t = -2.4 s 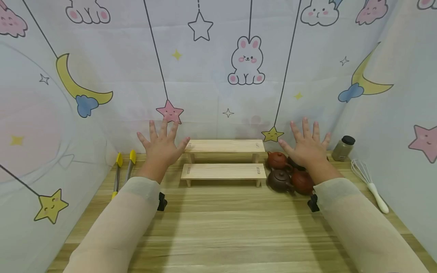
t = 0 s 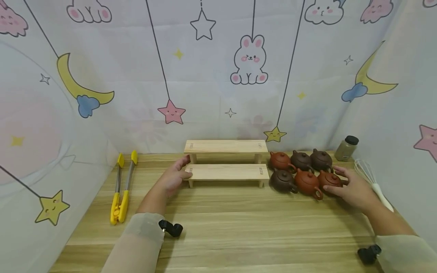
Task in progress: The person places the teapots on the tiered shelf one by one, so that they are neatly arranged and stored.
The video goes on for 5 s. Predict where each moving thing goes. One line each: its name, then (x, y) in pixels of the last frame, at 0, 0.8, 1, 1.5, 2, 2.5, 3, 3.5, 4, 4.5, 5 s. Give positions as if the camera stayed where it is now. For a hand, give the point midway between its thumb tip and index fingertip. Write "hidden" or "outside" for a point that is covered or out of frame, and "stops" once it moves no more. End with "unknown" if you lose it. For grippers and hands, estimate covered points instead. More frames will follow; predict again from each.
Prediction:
red clay teapot: (330, 182) (330, 177) (325, 169) (282, 161) (242, 152) (218, 143) (205, 140) stops
right hand: (322, 175) (322, 173) (315, 165) (274, 158) (234, 151) (211, 143) (198, 138) (198, 137) (215, 143) (257, 154) (284, 159)

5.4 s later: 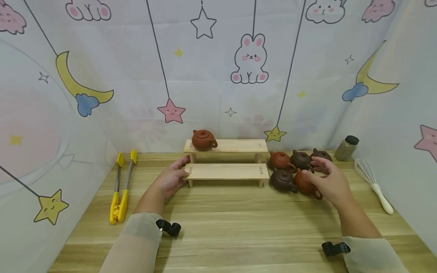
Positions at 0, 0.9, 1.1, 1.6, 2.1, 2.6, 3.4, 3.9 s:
red clay teapot: (306, 182) (307, 180) (307, 180) (308, 171) (276, 163) (249, 148) (231, 139) (228, 138)
right hand: (301, 163) (298, 177) (298, 177) (299, 166) (269, 159) (242, 145) (223, 134) (221, 134)

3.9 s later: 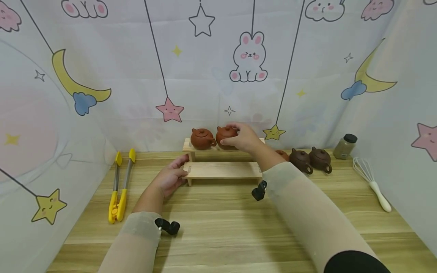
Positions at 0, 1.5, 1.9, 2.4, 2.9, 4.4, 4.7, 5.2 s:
dark brown clay teapot: (280, 180) (280, 180) (280, 180) (280, 179) (280, 178) (255, 139) stops
right hand: (219, 133) (270, 158) (276, 163) (276, 170) (275, 174) (249, 135) stops

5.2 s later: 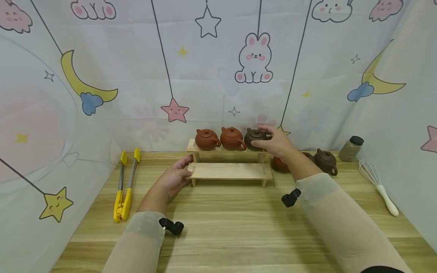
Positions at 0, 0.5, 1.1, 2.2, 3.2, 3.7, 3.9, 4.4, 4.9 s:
dark brown clay teapot: (325, 161) (325, 161) hidden (325, 161) (328, 159) (325, 158) (315, 160) (283, 169) (249, 176)
right hand: (250, 134) (262, 139) (294, 150) (321, 153) (322, 153) (318, 151) (308, 155) (277, 166) (245, 172)

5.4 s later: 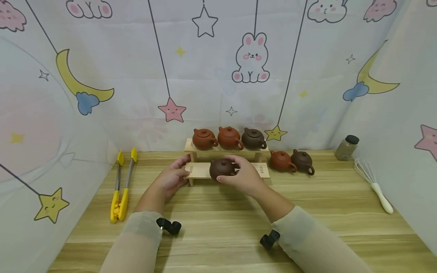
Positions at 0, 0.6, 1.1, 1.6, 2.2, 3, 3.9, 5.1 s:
dark brown clay teapot: (222, 170) (208, 166) stops
right hand: (216, 166) (202, 162) (201, 160) (213, 162) (244, 166) (288, 157) (298, 154) (302, 155)

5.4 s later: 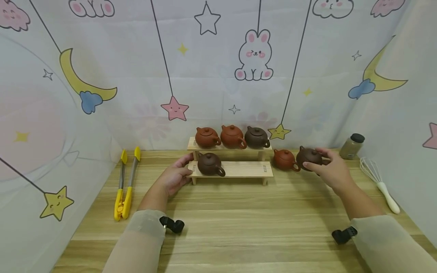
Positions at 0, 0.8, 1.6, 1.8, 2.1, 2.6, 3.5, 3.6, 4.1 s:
dark brown clay teapot: (309, 159) (274, 170) (244, 166) (239, 165) (236, 164) stops
right hand: (303, 154) (269, 165) (239, 162) (235, 161) (231, 160) (230, 159) (273, 161) (278, 160) (284, 154)

